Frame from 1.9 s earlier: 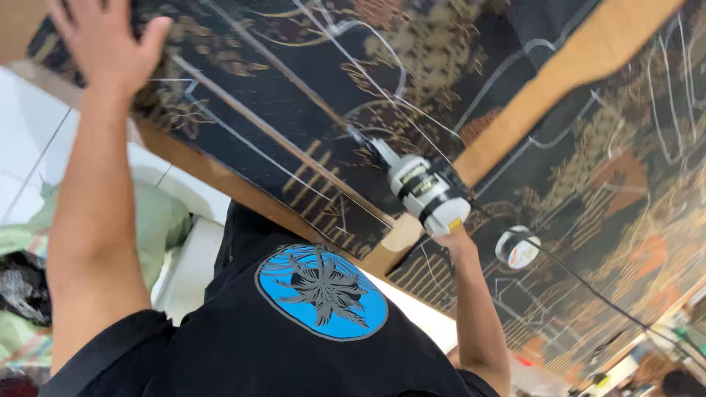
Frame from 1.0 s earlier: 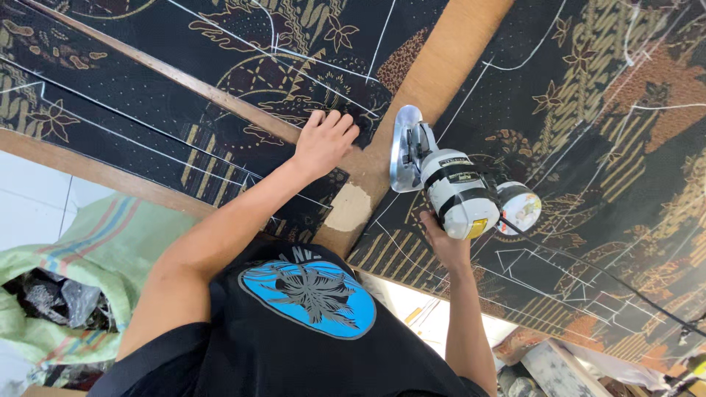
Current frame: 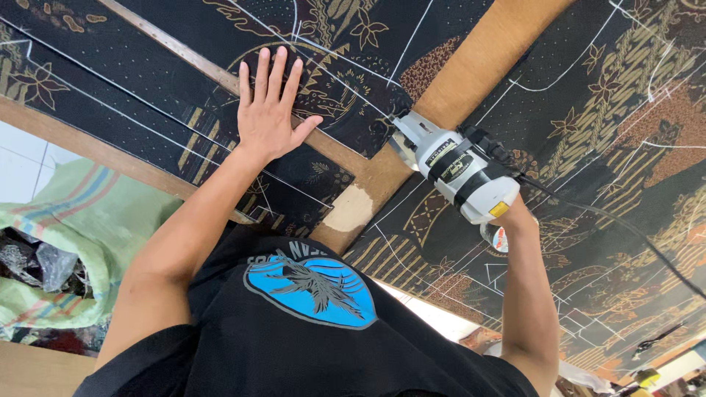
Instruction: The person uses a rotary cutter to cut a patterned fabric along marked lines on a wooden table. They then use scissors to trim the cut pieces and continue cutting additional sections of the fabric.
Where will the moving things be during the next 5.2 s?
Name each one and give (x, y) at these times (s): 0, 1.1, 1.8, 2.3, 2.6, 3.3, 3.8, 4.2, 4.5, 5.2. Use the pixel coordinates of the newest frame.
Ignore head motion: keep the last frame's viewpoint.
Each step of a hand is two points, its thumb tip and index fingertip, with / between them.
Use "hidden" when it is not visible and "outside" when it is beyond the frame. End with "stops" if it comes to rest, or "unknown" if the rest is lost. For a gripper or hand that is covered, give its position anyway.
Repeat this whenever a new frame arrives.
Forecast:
white electric rotary fabric cutter: (458, 171) (458, 200) (453, 211) (450, 194) (448, 193) (442, 198) (436, 196) (438, 200) (499, 222) (566, 301)
left hand: (321, 117)/(296, 60) (271, 139)/(237, 102) (358, 179)/(334, 151) unknown
right hand: (471, 206)/(475, 190) (468, 218)/(466, 204) (450, 214)/(450, 200) (446, 199)/(449, 185) (443, 197)/(446, 184) (436, 195)/(438, 182) (421, 180)/(424, 165) (417, 181)/(419, 165) (486, 222)/(490, 208) (522, 282)/(524, 285)

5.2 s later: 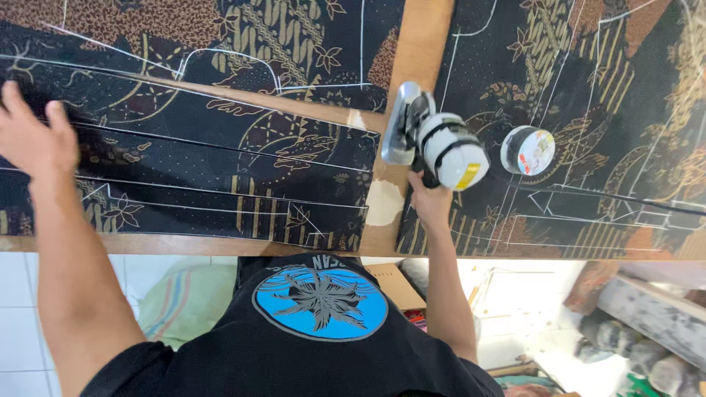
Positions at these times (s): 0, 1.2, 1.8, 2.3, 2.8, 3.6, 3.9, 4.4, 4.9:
white electric rotary fabric cutter: (439, 143) (454, 62) stops
black batik fabric strip: (188, 168) (194, 171) (44, 146) (91, 147) (69, 159) (36, 155) stops
black batik fabric strip: (193, 119) (193, 119) (193, 119) (193, 119) (195, 111) (186, 108) (167, 103) (48, 80) (90, 99)
right hand: (412, 173)/(419, 176) (351, 176)/(372, 173) (20, 164)/(22, 111) (271, 159)/(286, 142) (345, 145)/(381, 141) (350, 138)/(375, 129) (322, 125)/(337, 111) outside (169, 104)/(193, 95)

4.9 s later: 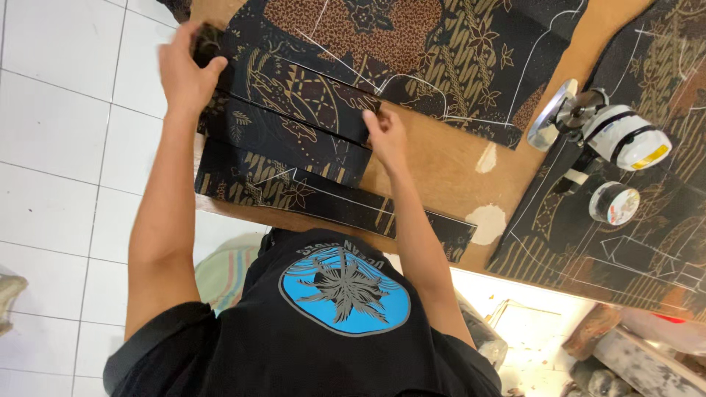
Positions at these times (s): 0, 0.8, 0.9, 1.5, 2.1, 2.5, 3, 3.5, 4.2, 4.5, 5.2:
white electric rotary fabric cutter: (616, 133) (616, 133) (616, 133) (616, 133) (616, 133) (616, 133) (616, 133) (616, 133) (616, 133) (616, 133) (583, 175)
long black batik strip with chalk outline: (331, 204) (331, 204) (331, 204) (331, 204) (331, 204) (331, 204) (331, 204) (351, 200) (353, 180) (348, 181) (364, 182)
black batik fabric strip: (285, 141) (278, 151) (280, 152) (265, 150) (428, 242) (568, 278) (576, 264) stops
black batik fabric strip: (292, 94) (280, 132) (282, 131) (267, 134) (427, 229) (566, 272) (572, 259) stops
left hand: (224, 59)/(204, 35) (195, 93)/(187, 69) (205, 101)/(192, 77) (299, 182)/(325, 177) (397, 196)/(396, 182) (545, 263)/(541, 244) (402, 238)/(401, 234) (308, 187)/(290, 164) (288, 159)/(271, 131) (361, 195)/(369, 171) (428, 217)/(439, 198)
right hand: (367, 114)/(378, 108) (360, 165)/(367, 152) (353, 164)/(360, 153) (325, 172)/(338, 159) (488, 274)/(502, 269) (591, 289)/(607, 290) (518, 248)/(533, 245) (408, 232)/(417, 212) (461, 227)/(474, 211) (547, 212)/(573, 207) (530, 182)/(545, 173)

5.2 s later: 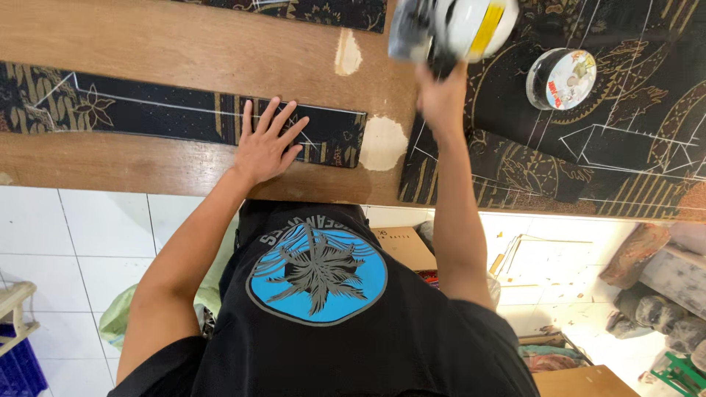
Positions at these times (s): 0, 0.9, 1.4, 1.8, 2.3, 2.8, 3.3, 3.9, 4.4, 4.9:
white electric rotary fabric cutter: (458, 28) (418, 190) (392, 222) (380, 216) (384, 201) (384, 193) (378, 182) (349, 155) (296, 123) (380, 168)
left hand: (301, 146)/(306, 118) (333, 137)/(353, 131) (316, 132)/(321, 98) (290, 148)/(275, 108) (292, 146)/(277, 105) (292, 145)/(278, 104) (290, 144)/(274, 103) (289, 144)/(265, 101) (287, 142)/(259, 101) (282, 140)/(274, 105)
right hand: (419, 67)/(444, 51) (387, 212)/(392, 224) (394, 244)/(400, 241) (388, 243)/(393, 233) (391, 241)/(392, 222) (394, 236)/(391, 215) (392, 227)/(385, 213) (369, 197)/(366, 186) (326, 165)/(323, 156) (391, 201)/(387, 190)

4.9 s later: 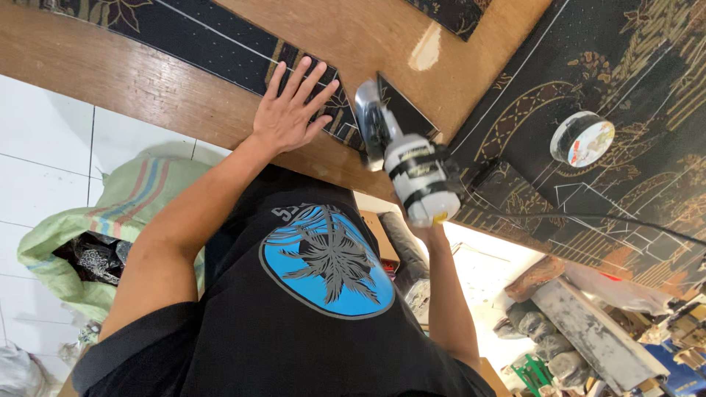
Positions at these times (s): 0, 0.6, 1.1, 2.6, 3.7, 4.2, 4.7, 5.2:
white electric rotary fabric cutter: (414, 174) (428, 171) (454, 137) (429, 170) (310, 230) (320, 219) (322, 218) (313, 256)
long black batik strip with chalk outline: (204, 35) (204, 35) (204, 35) (204, 35) (204, 35) (204, 35) (204, 35) (177, 45)
left hand: (329, 117)/(335, 79) (324, 108)/(322, 72) (314, 98)/(302, 68) (310, 98)/(301, 66) (311, 132)/(334, 117) (311, 133)/(336, 119) (311, 131)/(338, 115) (258, 122)/(289, 109)
right hand: (400, 200)/(399, 189) (440, 195)/(441, 183) (469, 170)/(466, 155) (439, 196)/(434, 184) (280, 232)/(290, 226) (287, 220)/(295, 217) (289, 220)/(299, 216) (280, 258)/(292, 254)

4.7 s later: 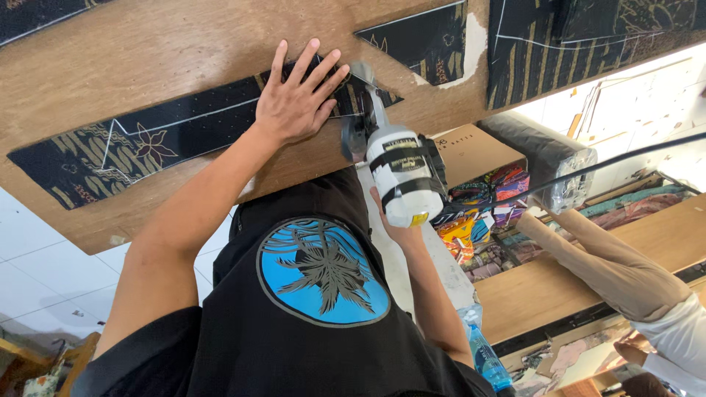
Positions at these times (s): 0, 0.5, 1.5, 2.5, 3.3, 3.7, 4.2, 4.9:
white electric rotary fabric cutter: (400, 171) (417, 208) (379, 188) (281, 228) (258, 218) (254, 213) (269, 216) (224, 263)
long black batik strip with chalk outline: (199, 121) (193, 121) (255, 73) (242, 106) (239, 104) (239, 104) (239, 104) (203, 134)
left hand: (334, 102)/(345, 68) (289, 130)/(302, 99) (123, 176)/(104, 165) (133, 171)/(124, 156) (153, 170)/(129, 133) (156, 169)/(129, 129) (145, 164)/(125, 127) (123, 159)/(119, 140)
right hand: (372, 192)/(379, 183) (388, 227)/(397, 217) (358, 215)/(368, 218) (266, 257)/(275, 250) (238, 241)/(238, 229) (231, 235)/(235, 224) (254, 254)/(254, 238) (195, 280)/(198, 268)

